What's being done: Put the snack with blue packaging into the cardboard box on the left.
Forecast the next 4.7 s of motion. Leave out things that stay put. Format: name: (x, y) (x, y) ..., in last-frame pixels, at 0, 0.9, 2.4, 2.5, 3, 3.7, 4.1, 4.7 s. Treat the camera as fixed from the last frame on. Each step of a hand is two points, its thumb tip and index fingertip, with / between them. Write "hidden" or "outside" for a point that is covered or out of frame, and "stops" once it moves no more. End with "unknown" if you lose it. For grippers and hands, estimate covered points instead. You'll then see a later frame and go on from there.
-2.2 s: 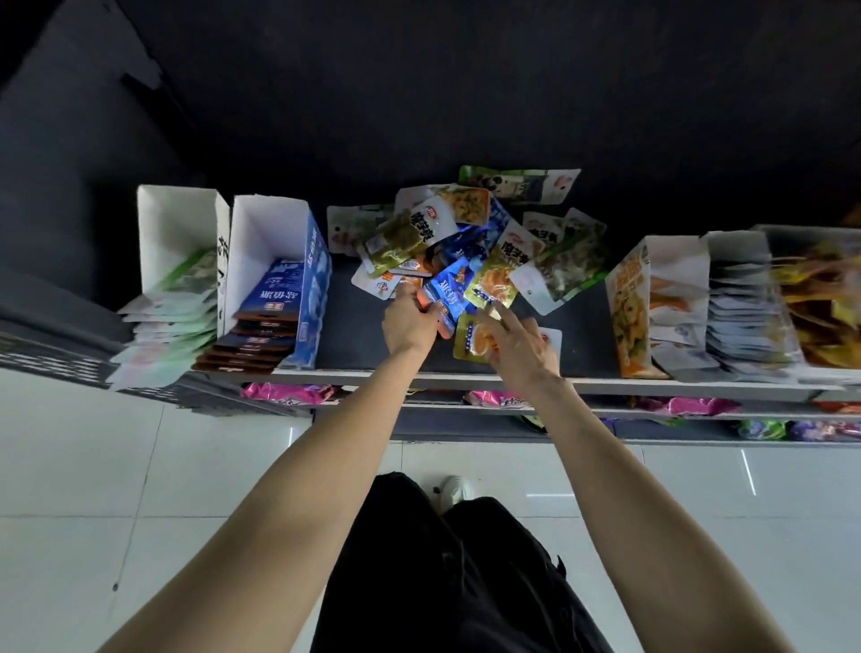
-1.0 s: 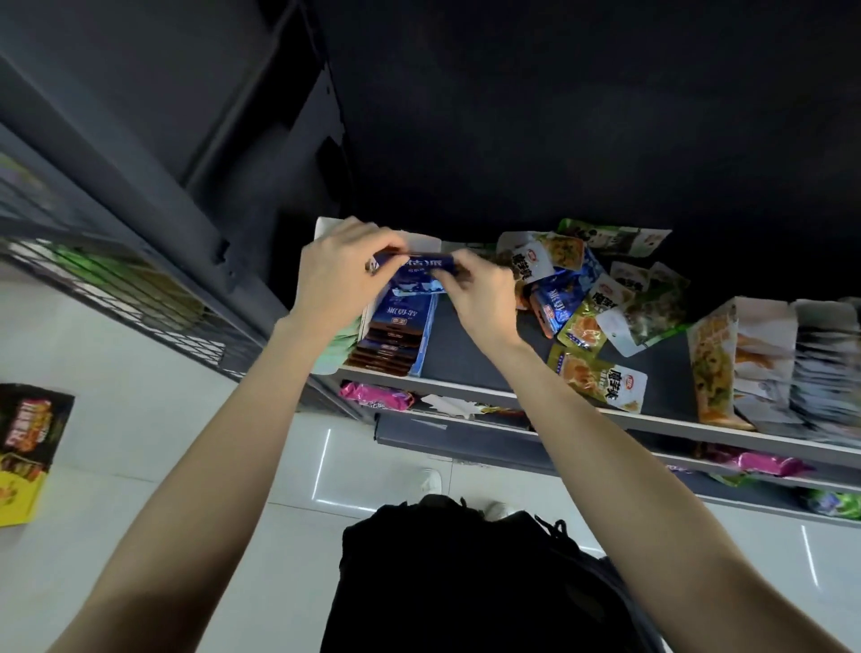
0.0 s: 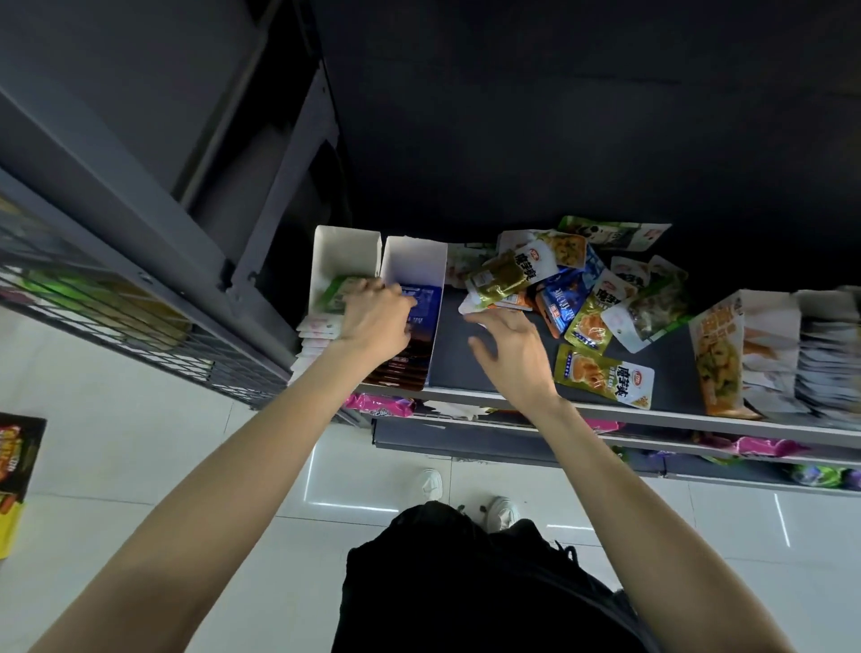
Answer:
blue snack pouch: (420, 304) (401, 316) hidden hidden hidden hidden hidden hidden
blue snack pouch: (560, 302) (565, 305) (477, 253) (441, 254) (406, 301) stops
blue snack pouch: hidden hidden (569, 294) (569, 294) (569, 294) (566, 294) (560, 307) (608, 317)
yellow and white snack pouch: (554, 248) (554, 248) (554, 248) (554, 248) (554, 248) (554, 248) (546, 274) hidden
olive and white snack pouch: (511, 272) (511, 272) (511, 272) (511, 272) (511, 272) (511, 272) (493, 280) (500, 298)
left hand: (408, 323)/(413, 297) (551, 319)/(539, 316) (469, 290)/(468, 281) (462, 296)/(449, 273) (390, 304)/(387, 298) (531, 324)/(532, 300) (513, 322)/(507, 289) (596, 315)/(587, 289)
right hand: (476, 339)/(471, 317) (581, 362)/(586, 330) (483, 231)/(490, 245) (464, 227)/(469, 234) (426, 311)/(403, 293) (565, 322)/(569, 292) (570, 339)/(558, 307) (659, 297)/(648, 292)

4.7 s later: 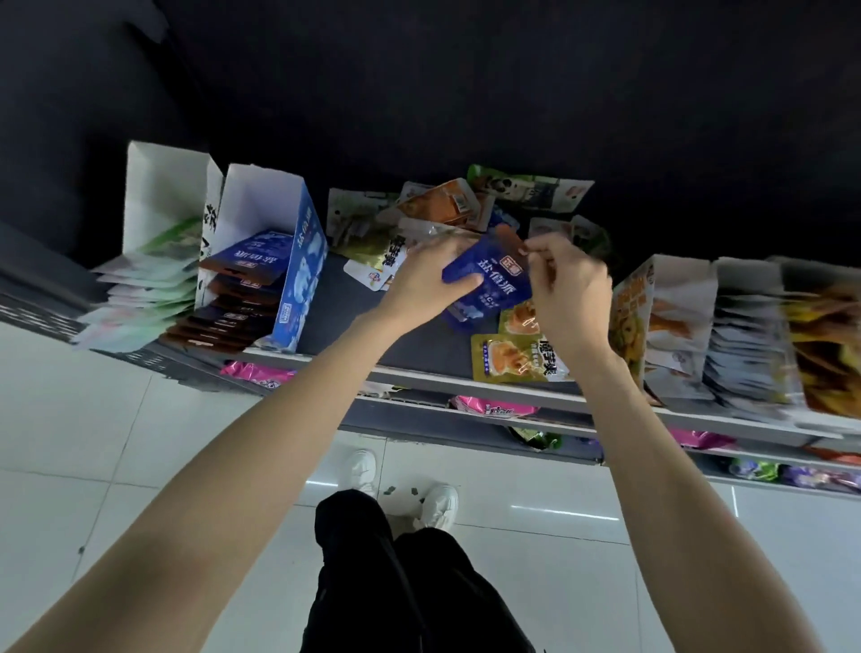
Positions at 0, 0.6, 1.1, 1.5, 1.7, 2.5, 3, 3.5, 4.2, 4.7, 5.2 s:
blue snack pouch: (488, 277) (454, 289) (237, 179) (219, 192) (224, 217) (251, 254) (251, 254) (251, 254) (251, 254) (251, 254) hidden
blue snack pouch: hidden hidden hidden hidden hidden hidden (456, 254) (455, 265) (459, 261) (279, 257) (224, 209)
yellow and white snack pouch: hidden hidden hidden (443, 253) (443, 253) (443, 253) (456, 294) (428, 332) stops
left hand: (478, 274)/(472, 244) (420, 268)/(422, 255) (176, 145)/(185, 139) (172, 168)/(163, 127) (167, 191)/(166, 183) (365, 272)/(374, 242) (459, 314)/(457, 279) (445, 295)/(430, 266) (431, 282)/(418, 248) (248, 293)/(240, 267) (205, 283)/(216, 259)
right hand: (540, 252)/(532, 246) (511, 223)/(529, 198) (270, 160)/(270, 158) (253, 177)/(266, 192) (256, 214)/(258, 208) (453, 301)/(446, 285) (484, 252)/(474, 231) (483, 290)/(460, 252) (471, 264)/(476, 250) (315, 251)/(350, 227) (253, 188)/(262, 183)

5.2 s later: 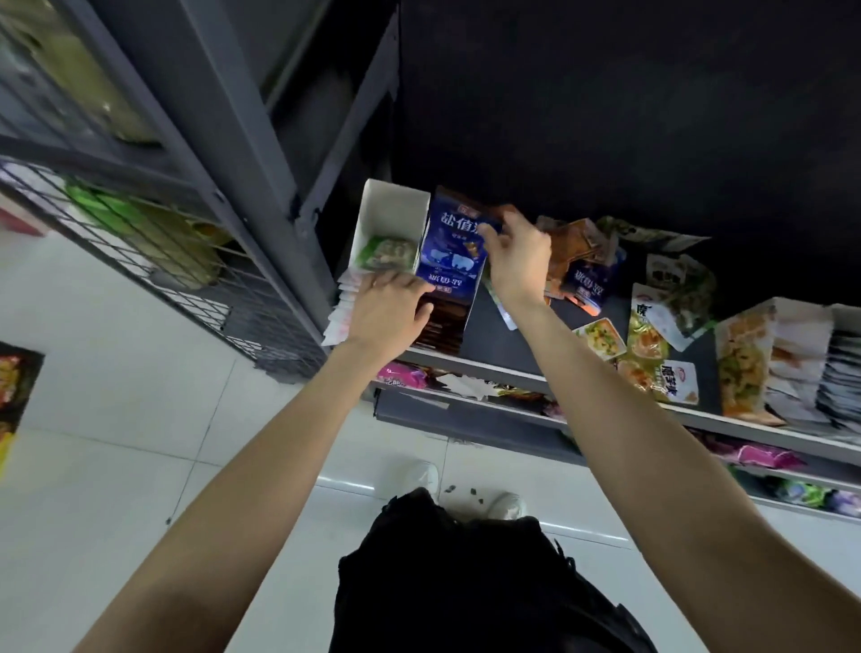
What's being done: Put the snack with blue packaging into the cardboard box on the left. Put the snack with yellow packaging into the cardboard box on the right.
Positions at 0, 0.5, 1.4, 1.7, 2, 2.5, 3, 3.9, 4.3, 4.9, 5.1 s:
blue snack pouch: (456, 240) (448, 272) stops
yellow and white snack pouch: (595, 341) (595, 341) (580, 342) (644, 373) (794, 417) outside (816, 339) hidden hidden hidden hidden
yellow and white snack pouch: hidden hidden hidden hidden hidden hidden hidden hidden (550, 289) (579, 323) (593, 307)
left hand: (429, 296)/(430, 277) (430, 295)/(431, 286) (560, 346)/(548, 337) (658, 359)/(651, 354) (739, 423)/(744, 410) (815, 345)/(804, 315) (815, 355)/(810, 344) (560, 332)/(546, 303) (537, 317)/(526, 294) (544, 331)/(529, 305) (564, 330)/(550, 302)
right hand: (486, 226)/(487, 221) (489, 296)/(484, 269) (590, 358)/(590, 322) (647, 370)/(656, 364) (809, 431)/(823, 414) outside (849, 358)/(842, 353) (621, 317)/(603, 305) (564, 290)/(560, 258) (584, 339)/(577, 311) (610, 325)/(601, 305)

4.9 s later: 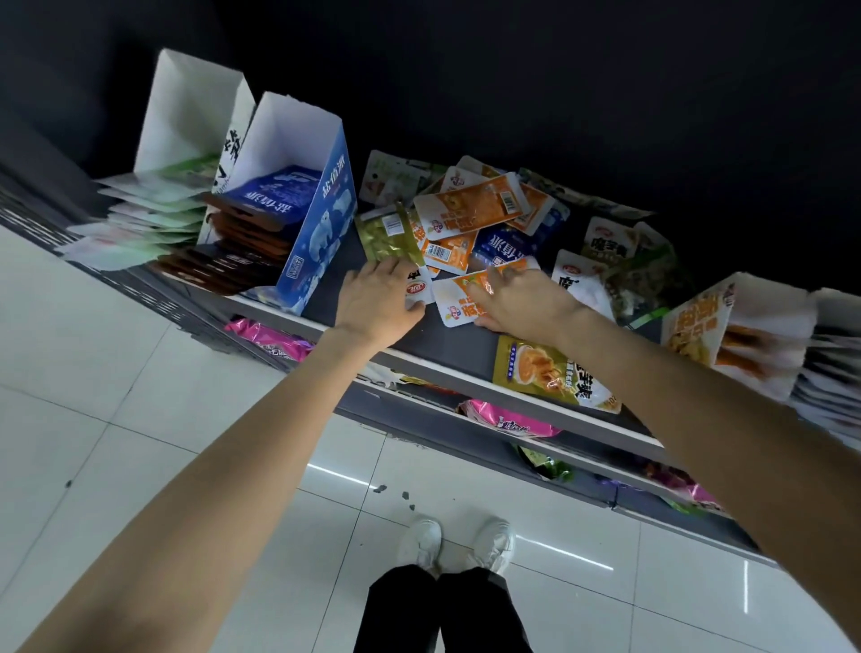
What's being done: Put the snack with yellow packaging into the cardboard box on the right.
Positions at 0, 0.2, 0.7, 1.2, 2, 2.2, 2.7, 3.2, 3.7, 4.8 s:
yellow and white snack pouch: (478, 292) (486, 268) (716, 406) (855, 308) (767, 329) (805, 312) hidden hidden hidden hidden
yellow and white snack pouch: (471, 206) (471, 206) (471, 206) (471, 206) (471, 206) (471, 206) (470, 205) (438, 219) (606, 376) (742, 335)
left hand: (422, 295)/(410, 260) (436, 293)/(425, 254) (666, 407)/(678, 380) (812, 318)/(801, 275) (759, 350)/(753, 288) (710, 334)/(711, 301) (436, 289)/(399, 240) (429, 267)/(405, 219) (561, 371)/(582, 353) (769, 335)/(757, 323)
right hand: (480, 314)/(477, 277) (508, 296)/(496, 266) (771, 418)/(803, 397) outside (779, 373)/(769, 358) (824, 361)/(796, 320) (484, 264)/(462, 226) (483, 249)/(466, 210) (704, 396)/(718, 370) (848, 326)/(797, 315)

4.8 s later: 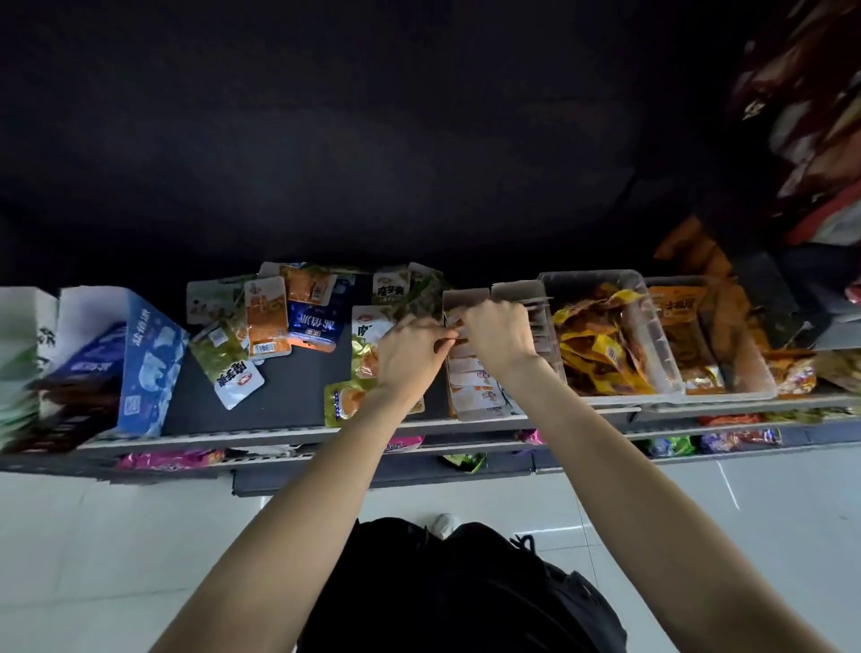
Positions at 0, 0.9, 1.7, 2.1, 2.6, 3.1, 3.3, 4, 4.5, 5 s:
yellow and white snack pouch: (266, 315) (263, 317) (303, 346) (308, 368) (447, 377) (489, 286) (473, 305) (464, 326) hidden hidden
olive and white snack pouch: (226, 364) (221, 360) (208, 369) stops
left hand: (453, 332)/(454, 324) (234, 398)/(227, 369) (220, 395)/(214, 378) (254, 411)/(252, 371) (403, 368)/(414, 343) (457, 335)/(468, 319) (456, 334)/(469, 324) (449, 342)/(462, 338) (376, 339)/(378, 332) (225, 405)/(214, 382)
right hand: (484, 312)/(470, 312) (268, 360)/(252, 354) (291, 356)/(294, 344) (274, 387)/(296, 331) (464, 378)/(461, 372) (544, 296)/(513, 278) (515, 302)/(485, 291) (470, 311)/(464, 305) (436, 349)/(416, 331) (268, 372)/(251, 361)

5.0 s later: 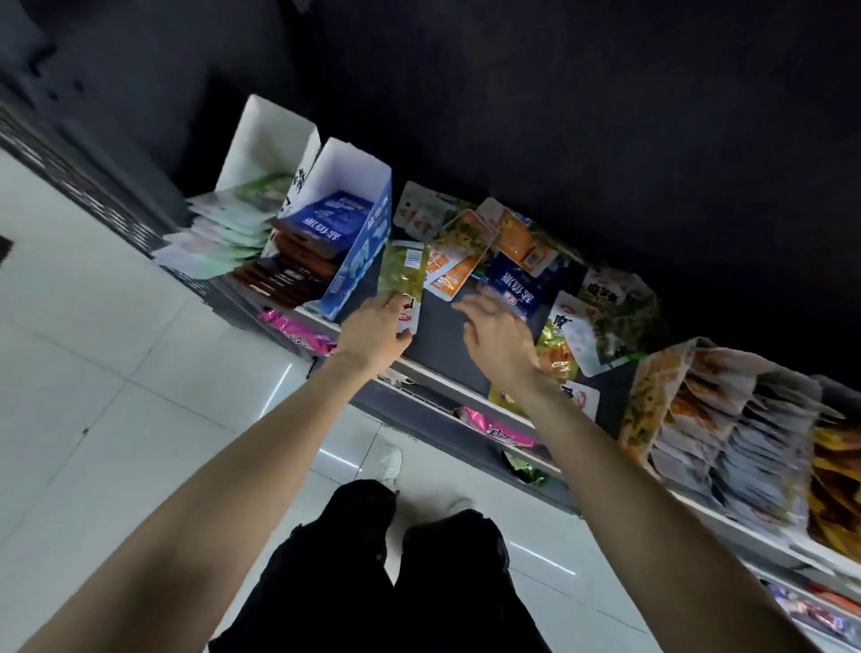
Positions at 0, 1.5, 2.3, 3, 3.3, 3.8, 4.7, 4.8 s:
yellow and white snack pouch: (456, 244) (555, 390) (766, 364) (706, 358) (721, 360) hidden hidden hidden
yellow and white snack pouch: (453, 275) (453, 275) (453, 275) (453, 275) (453, 275) (478, 310) (614, 419) (650, 440)
left hand: (409, 327)/(405, 298) (586, 363)/(585, 324) (719, 418)/(715, 388) (725, 396)/(726, 381) (692, 389)/(693, 374) (479, 338)/(452, 298) (560, 410)/(621, 416) (553, 408)/(633, 423)
right hand: (471, 320)/(456, 298) (574, 377)/(592, 345) outside/(845, 367) (761, 380)/(751, 361) (783, 389)/(770, 380) (552, 391)/(534, 376) (657, 446)/(674, 436) (703, 475)/(722, 458)

